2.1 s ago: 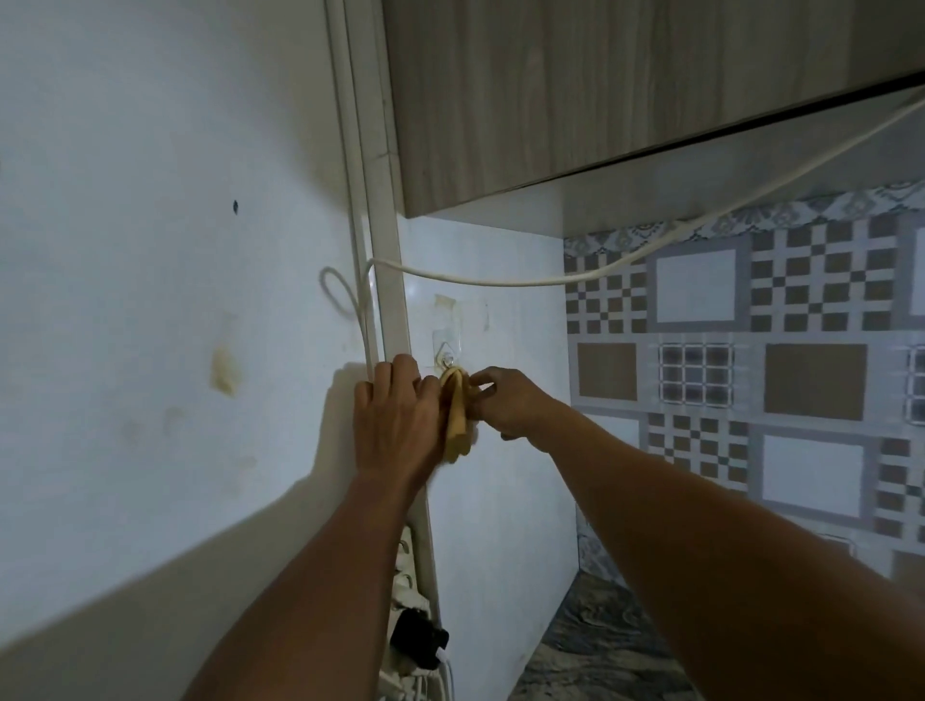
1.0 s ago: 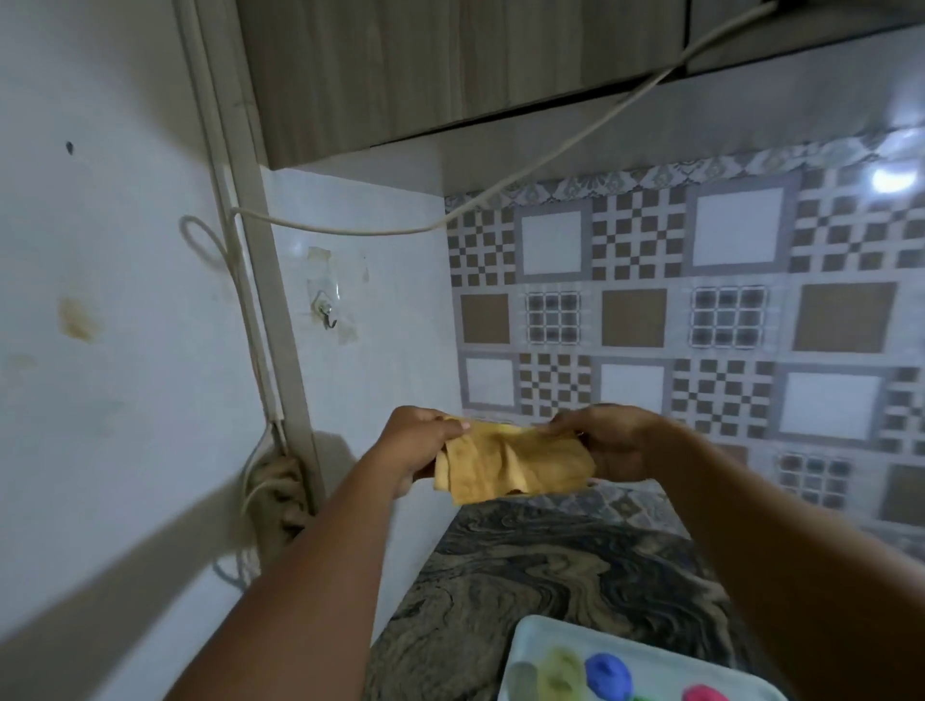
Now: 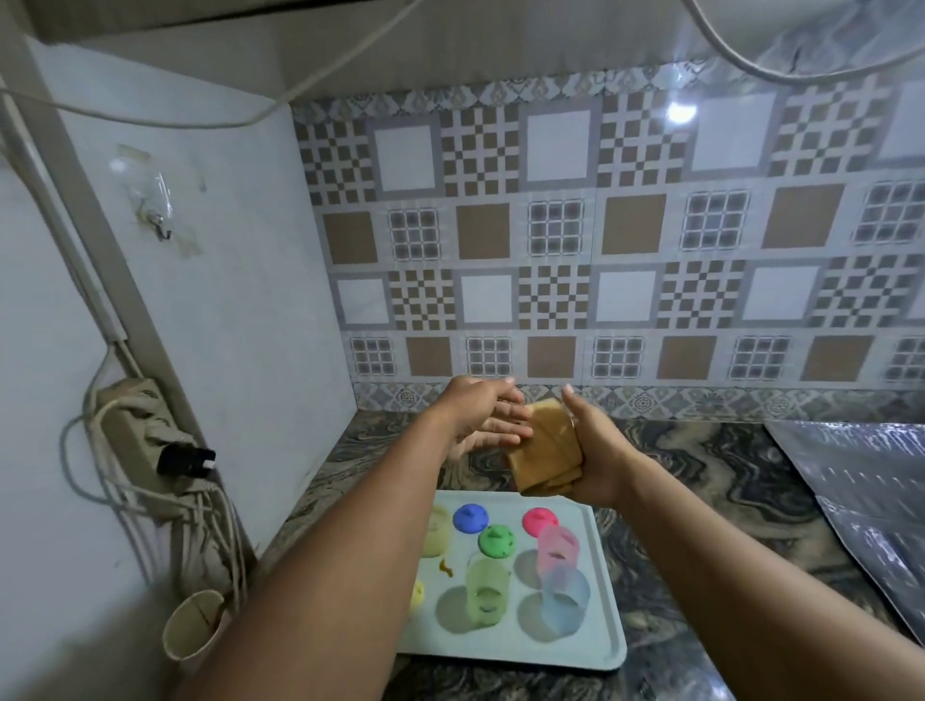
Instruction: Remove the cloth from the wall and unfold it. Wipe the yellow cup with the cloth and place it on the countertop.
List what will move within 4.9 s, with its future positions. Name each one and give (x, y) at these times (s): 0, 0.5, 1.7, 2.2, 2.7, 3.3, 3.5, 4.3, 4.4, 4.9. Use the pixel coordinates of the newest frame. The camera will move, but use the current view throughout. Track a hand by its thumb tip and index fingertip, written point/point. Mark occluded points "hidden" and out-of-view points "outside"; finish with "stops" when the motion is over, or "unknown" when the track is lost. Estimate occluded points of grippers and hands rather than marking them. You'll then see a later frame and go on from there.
yellow cloth: (545, 447) (499, 438) (487, 481) (477, 470) (479, 459) (494, 451) (490, 451) (502, 428) (500, 430) (509, 415)
yellow cup: (435, 530) (435, 530) (436, 503) (456, 449) (465, 431) (474, 424) (473, 417) (482, 403) stops
left hand: (515, 382)/(521, 404) (472, 436)/(461, 432) (442, 500)/(435, 509) (456, 432)/(465, 430) (466, 408)/(475, 411) (476, 401)/(484, 405) (483, 397)/(489, 403) (485, 400)/(487, 388) (489, 409)/(483, 387) (489, 418)/(486, 395)
right hand: (564, 386)/(516, 423) (501, 446)/(503, 446) (488, 491)/(477, 485) (475, 438)/(451, 453) (481, 428)/(453, 442) (497, 418)/(481, 425) (490, 425)/(464, 433) (506, 409)/(486, 408) (503, 414)/(486, 411) (511, 400)/(498, 403)

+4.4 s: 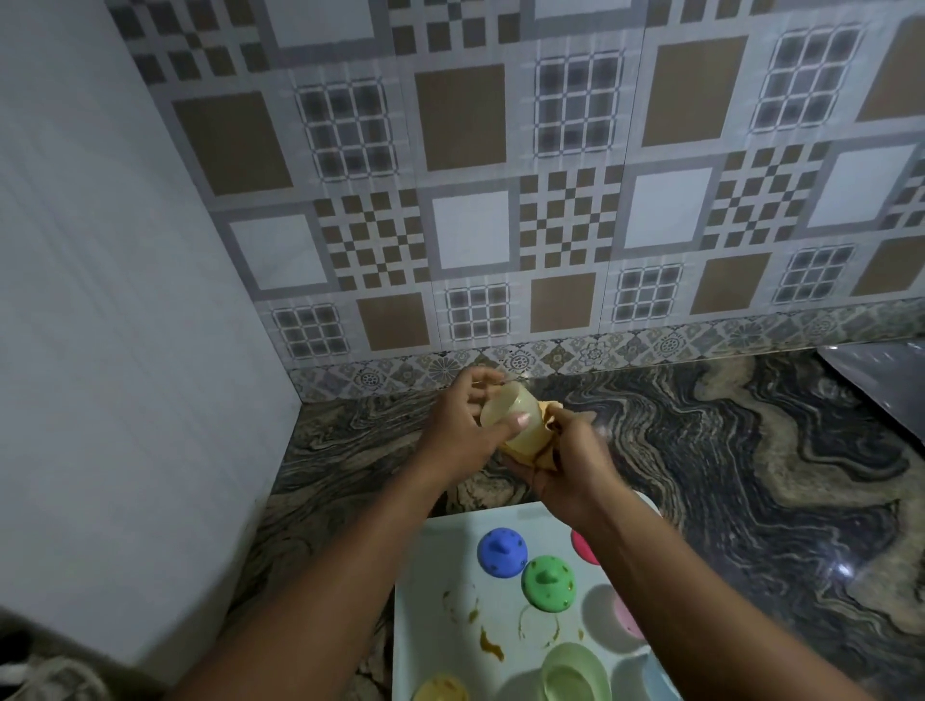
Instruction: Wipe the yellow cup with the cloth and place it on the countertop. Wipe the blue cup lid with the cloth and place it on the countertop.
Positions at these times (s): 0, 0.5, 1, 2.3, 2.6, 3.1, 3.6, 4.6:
yellow cloth: (542, 439) (554, 416) (542, 412) (547, 428) (537, 432) (566, 442) (560, 467) (521, 484)
yellow cup: (513, 415) (519, 419) (504, 418) (508, 446) (499, 453) (424, 464) (435, 469) (433, 467)
blue cup lid: (502, 552) (502, 552) (502, 552) (502, 552) (502, 552) (502, 552) (502, 552) (500, 487)
left hand: (527, 415)/(509, 379) (534, 432)/(515, 389) (522, 435)/(506, 389) (505, 466)/(518, 405) (514, 466)/(514, 410) (448, 474)/(431, 434) (453, 498)/(449, 443) (498, 468)/(499, 468)
right hand: (543, 413)/(515, 411) (555, 393)/(532, 398) (545, 395)/(522, 397) (545, 409)/(526, 426) (537, 419)/(517, 428) (589, 406)/(543, 425) (568, 459)/(540, 456) (534, 502)/(508, 469)

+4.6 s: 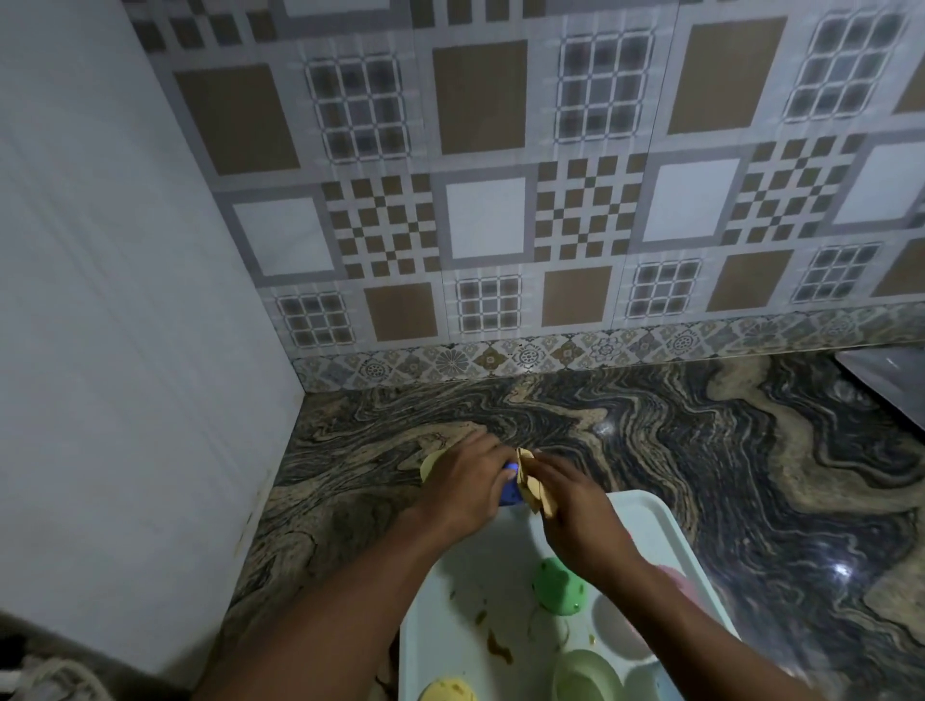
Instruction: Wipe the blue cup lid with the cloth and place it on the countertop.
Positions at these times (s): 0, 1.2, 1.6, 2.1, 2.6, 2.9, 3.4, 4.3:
yellow cloth: (533, 484) (547, 460) (561, 443) (566, 467) (564, 445) (567, 433) (560, 434) (556, 437)
blue cup lid: (510, 486) (523, 468) (537, 459) (533, 465) (536, 454) (542, 424) (536, 429) (530, 431)
left hand: (510, 467)/(510, 466) (520, 408)/(518, 439) (551, 386)/(547, 414) (539, 380)/(544, 439) (529, 378)/(542, 430) (489, 361)/(514, 383) (503, 370)/(531, 406) (490, 371)/(508, 397)
right hand: (548, 503)/(520, 467) (532, 442)/(540, 442) (549, 429)/(557, 427) (553, 447)/(558, 449) (555, 433)/(560, 441) (560, 425)/(559, 430) stops

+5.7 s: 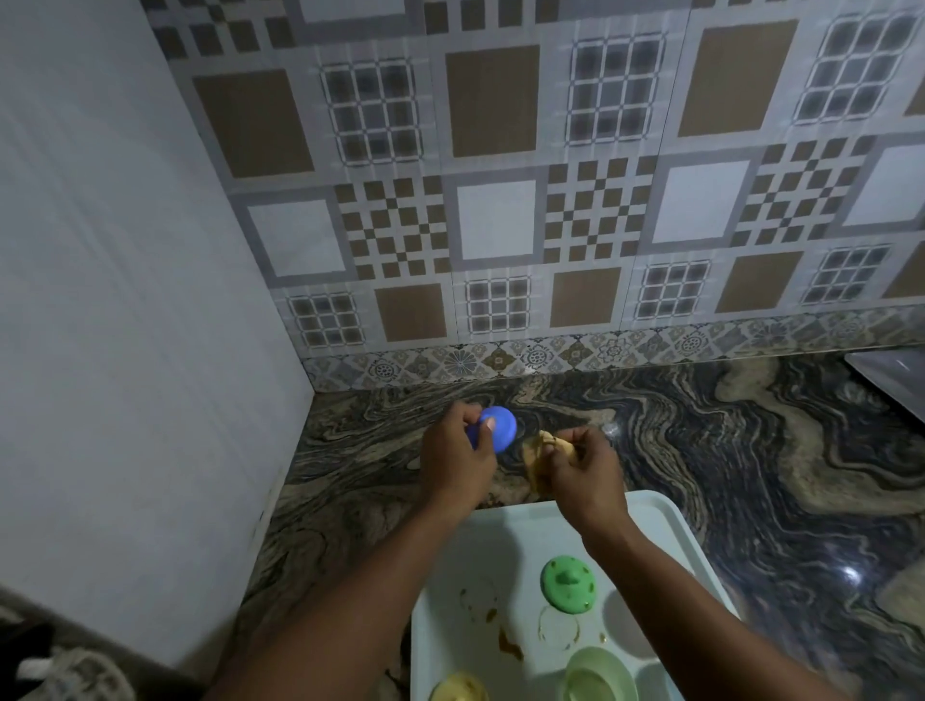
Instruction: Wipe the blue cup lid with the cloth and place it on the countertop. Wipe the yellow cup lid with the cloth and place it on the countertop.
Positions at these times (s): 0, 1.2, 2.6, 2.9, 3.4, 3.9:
yellow cloth: (546, 460) (549, 517) (528, 566) (541, 524) (556, 457) (577, 445)
blue cup lid: (494, 428) (441, 553) (467, 561) stops
yellow cup lid: (458, 689) (458, 689) (498, 540) (515, 514) (532, 456) (543, 447)
left hand: (488, 420)/(483, 423) (430, 542)/(422, 523) (494, 578)/(488, 563) (507, 549)/(508, 540) (530, 458)/(528, 448) (543, 430)/(530, 458)
right hand: (551, 448)/(552, 444) (553, 493)/(557, 501) (527, 542)/(523, 551) (541, 506)/(530, 509) (550, 450)/(552, 444) (568, 442)/(561, 433)

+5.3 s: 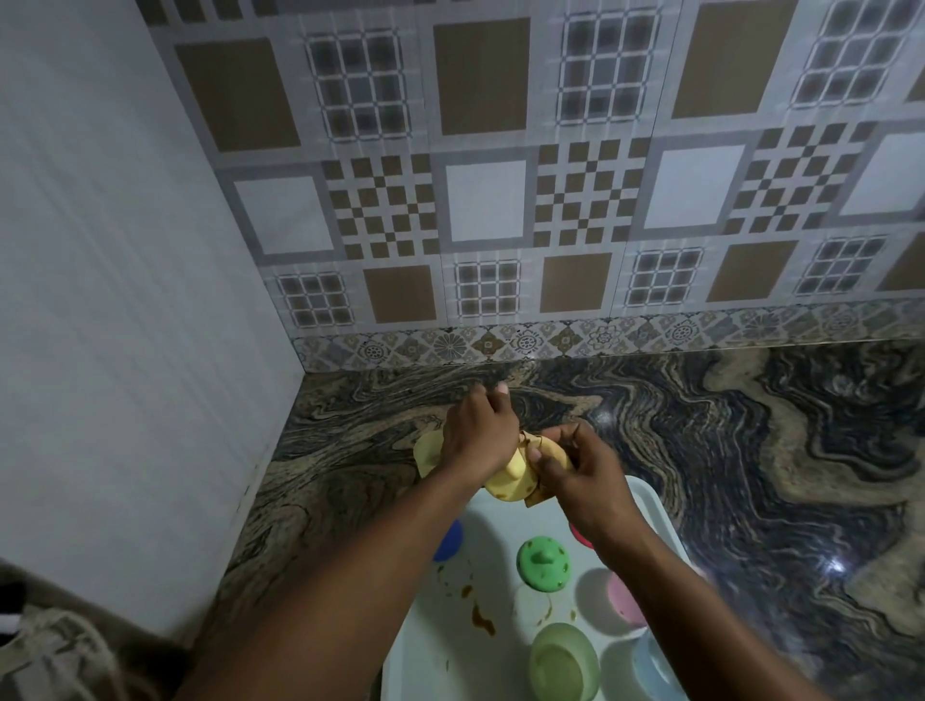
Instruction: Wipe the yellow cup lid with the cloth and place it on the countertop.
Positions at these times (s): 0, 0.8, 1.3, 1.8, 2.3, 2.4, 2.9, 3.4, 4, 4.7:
yellow cloth: (545, 463) (546, 463) (546, 464) (545, 455) (545, 440) (546, 450) (547, 449) (543, 446) (561, 429) (526, 449)
yellow cup lid: (510, 474) (512, 472) (516, 469) (517, 459) (518, 442) (516, 435) (521, 445) (514, 448) (528, 434) (450, 441)
left hand: (500, 378)/(494, 404) (519, 396)/(527, 427) (513, 389)/(522, 437) (508, 378)/(521, 422) (482, 366)/(505, 402) (458, 372)/(488, 391) (476, 371)/(496, 397) (496, 380)/(519, 420) (530, 447)/(536, 406) (455, 441)/(441, 434)
right hand: (535, 451)/(542, 447) (527, 440)/(528, 439) (530, 439)/(537, 447) (532, 430)/(539, 436) (533, 423)/(539, 435) (534, 436)/(539, 449) (537, 433)/(540, 444) (536, 428)/(540, 436) (553, 411)/(559, 419) (519, 420)/(501, 434)

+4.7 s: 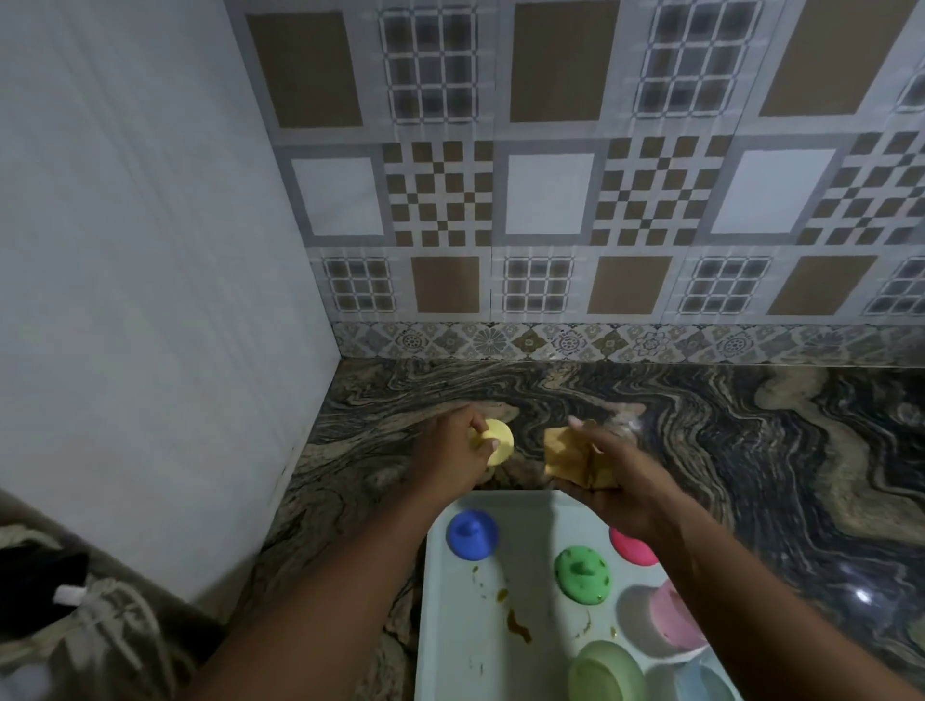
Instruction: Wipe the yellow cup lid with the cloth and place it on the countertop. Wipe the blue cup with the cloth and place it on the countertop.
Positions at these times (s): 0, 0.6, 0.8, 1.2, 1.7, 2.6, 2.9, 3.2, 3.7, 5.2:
yellow cloth: (577, 457) (564, 467) (565, 468) (585, 466) (578, 474) (826, 568) (821, 600) (856, 572) (704, 542) (660, 472)
yellow cup lid: (494, 441) (485, 445) (485, 446) (492, 446) (486, 452) (499, 464) stops
translucent blue cup: (698, 684) (698, 684) (698, 684) (698, 684) (698, 684) (698, 684) (741, 688) (749, 624) (714, 494) (635, 433)
left hand: (499, 441)/(484, 433) (488, 440)/(477, 435) (486, 446)/(475, 441) (492, 440)/(481, 433) (486, 451)/(476, 445) (748, 638)/(745, 620) outside/(732, 696) (784, 631)/(772, 617) (723, 458)/(738, 459) (634, 403)/(645, 407)
right hand: (571, 426)/(550, 438) (564, 456)/(556, 453) (565, 455)/(559, 455) (587, 451)/(569, 449) (582, 454)/(566, 452) (860, 551)/(799, 529) (862, 589)/(807, 567) (869, 558)/(842, 546) (755, 481)/(682, 473) (682, 397)/(629, 415)

